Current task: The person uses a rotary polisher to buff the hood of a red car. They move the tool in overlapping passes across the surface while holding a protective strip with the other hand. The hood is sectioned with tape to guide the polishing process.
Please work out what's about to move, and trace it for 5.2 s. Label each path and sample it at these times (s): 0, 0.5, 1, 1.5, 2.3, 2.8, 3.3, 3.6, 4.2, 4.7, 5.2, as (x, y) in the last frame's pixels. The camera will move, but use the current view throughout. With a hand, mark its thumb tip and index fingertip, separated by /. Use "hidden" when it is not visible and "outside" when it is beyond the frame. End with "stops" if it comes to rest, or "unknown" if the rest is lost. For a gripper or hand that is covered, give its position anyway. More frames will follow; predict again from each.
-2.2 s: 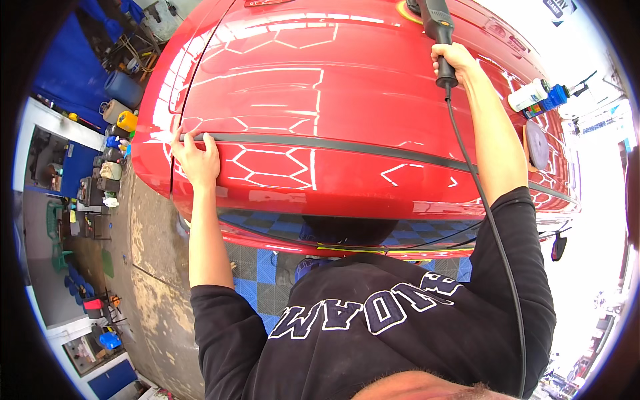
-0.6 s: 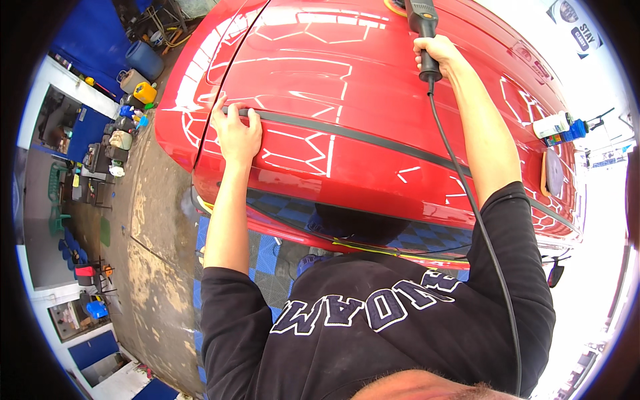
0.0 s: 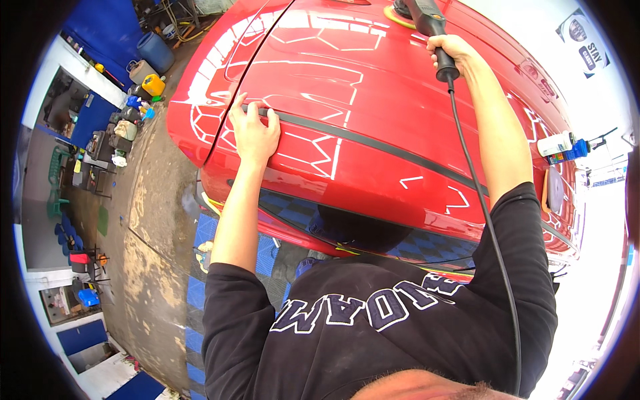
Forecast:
dark grey corded rotary polisher: (427, 18) (416, 11) (380, 4) (330, 3) (329, 15) (333, 11) (330, 3) (329, 1) (320, 6) (325, 16) (318, 22)
right hand: (427, 46)/(427, 44) (421, 37)/(424, 37) (391, 29)/(394, 29) (338, 25)/(343, 23) (359, 59)/(360, 53) (359, 55)/(356, 46) (352, 39)/(352, 36) (352, 36)/(354, 35) (347, 44)/(350, 42) (351, 63)/(350, 53) (347, 68)/(349, 64)

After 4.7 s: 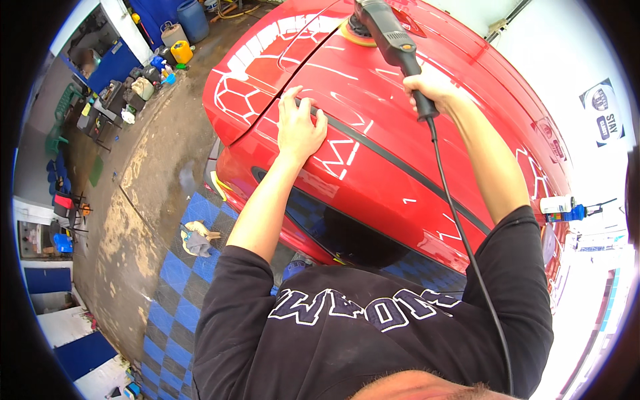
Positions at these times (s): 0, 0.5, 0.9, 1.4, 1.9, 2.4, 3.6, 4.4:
dark grey corded rotary polisher: (393, 38) (387, 42) (368, 67) (380, 55) (365, 84) (361, 91) (344, 94) (367, 122)
left hand: (319, 112)/(313, 104) (318, 112)/(313, 104) (314, 113)/(311, 105) (315, 116)/(312, 106) (308, 114)/(307, 100) (304, 114)/(299, 93) (321, 30)/(296, 10) (343, 46)/(321, 20)
right hand: (404, 89)/(404, 79) (400, 92)/(402, 89) (399, 130)/(398, 120) (395, 113)/(393, 104) (397, 154)/(389, 137) (389, 162)/(384, 146) (371, 170)/(377, 163) (387, 204)/(392, 191)

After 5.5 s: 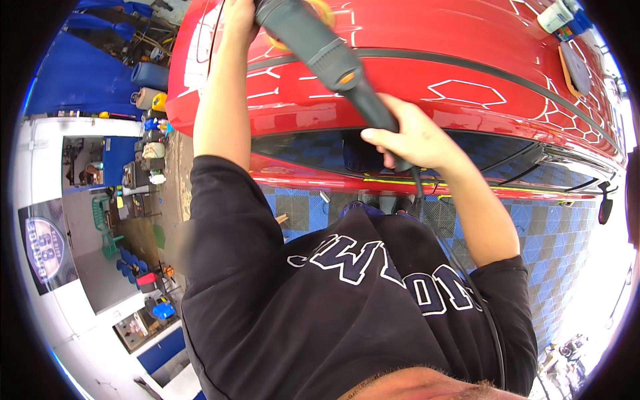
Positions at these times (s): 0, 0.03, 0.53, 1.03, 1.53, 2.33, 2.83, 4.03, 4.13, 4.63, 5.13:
dark grey corded rotary polisher: (325, 54) (329, 46) (290, 45) (303, 48) (374, 51) (313, 59) (416, 71) (369, 65) (386, 67) (507, 80) (530, 84)
right hand: (359, 139)/(356, 105) (365, 137)/(363, 99) (354, 128)/(353, 105) (362, 138)/(362, 111) (413, 153)/(411, 122) (369, 157)/(371, 129) (427, 168)/(432, 142) (399, 173)/(404, 144) (409, 175)/(414, 146) (481, 172)/(486, 155) (509, 173)/(511, 153)

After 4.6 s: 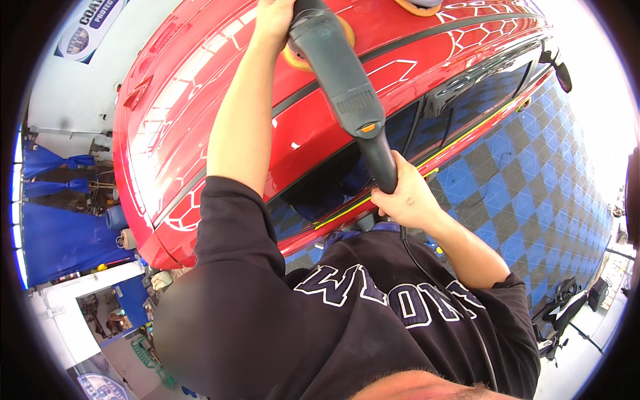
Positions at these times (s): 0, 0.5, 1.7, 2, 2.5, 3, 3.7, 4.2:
dark grey corded rotary polisher: (347, 85) (375, 64) (360, 62) (297, 93) (210, 151) (158, 190) (183, 185) (223, 144)
left hand: outside outside outside (218, 20)/(225, 18) (139, 113)/(146, 107) (118, 163)/(125, 160) (139, 129)/(146, 128) (179, 75)/(188, 78)
right hand: (376, 191)/(378, 167) (406, 169)/(403, 144) (401, 161)/(394, 137) (359, 184)/(352, 161) (279, 214)/(270, 194) (200, 239)/(206, 222) (227, 267)/(229, 246) (273, 239)/(272, 218)

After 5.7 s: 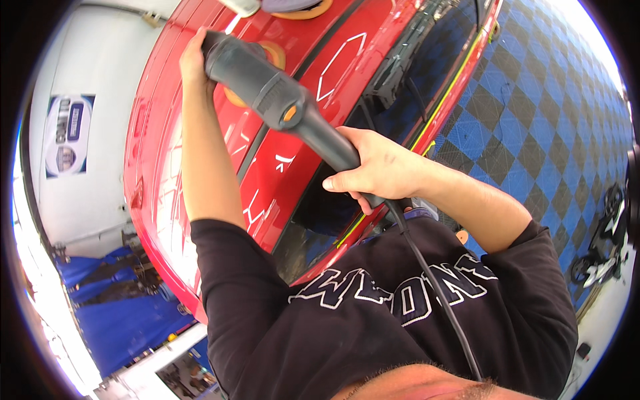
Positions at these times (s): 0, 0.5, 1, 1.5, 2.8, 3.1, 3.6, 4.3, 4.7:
dark grey corded rotary polisher: (273, 96) (291, 100) (236, 123) (228, 80) (214, 79) (230, 69) (183, 177) (169, 245) (183, 185)
left hand: (203, 29)/(216, 28) (205, 32)/(216, 30) (168, 80)/(178, 75) (181, 54)/(174, 47) (184, 48)/(175, 41) (198, 35)/(187, 27) (152, 145)/(147, 134) (141, 227)/(136, 216) (150, 148)/(140, 145)
right hand: (332, 181)/(329, 161) (376, 187)/(353, 157) (308, 193)/(306, 170) (265, 146)/(272, 123) (252, 153)/(254, 121) (285, 157)/(282, 124) (232, 248)/(228, 222) (206, 289)/(208, 276) (232, 257)/(234, 231)

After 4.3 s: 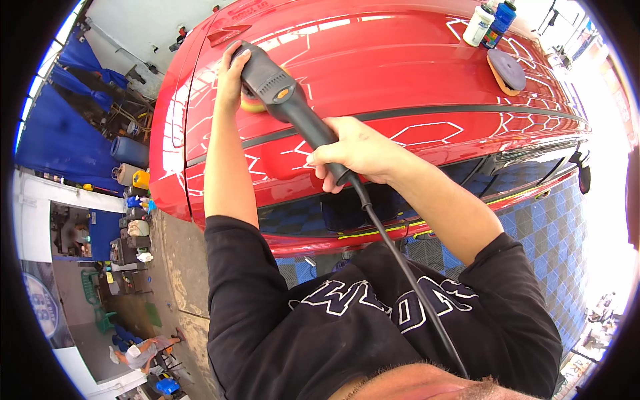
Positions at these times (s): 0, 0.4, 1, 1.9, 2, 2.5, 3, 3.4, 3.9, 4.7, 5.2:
dark grey corded rotary polisher: (276, 89) (372, 73) (305, 84) (205, 90) (207, 86) (246, 75) (309, 58) (369, 50) (429, 34) (414, 16) (298, 32)
left hand: (247, 51)/(243, 41) (361, 24)/(333, 10) (283, 39)/(269, 32) (196, 73)/(176, 73) (201, 69)/(180, 65) (241, 53)/(216, 44) (306, 34)/(278, 18) (371, 27)/(342, 5) (391, 72)/(382, 41) (226, 141)/(211, 134) (232, 139)/(216, 134)
right hand: (311, 157)/(315, 150) (382, 159)/(384, 144) (332, 170)/(329, 144) (230, 135)/(240, 136) (230, 130)/(240, 134) (271, 131)/(279, 135) (326, 123)/(334, 130) (377, 116)/(384, 121) (425, 91)/(424, 87) (433, 58)/(428, 57) (331, 71)/(332, 68)

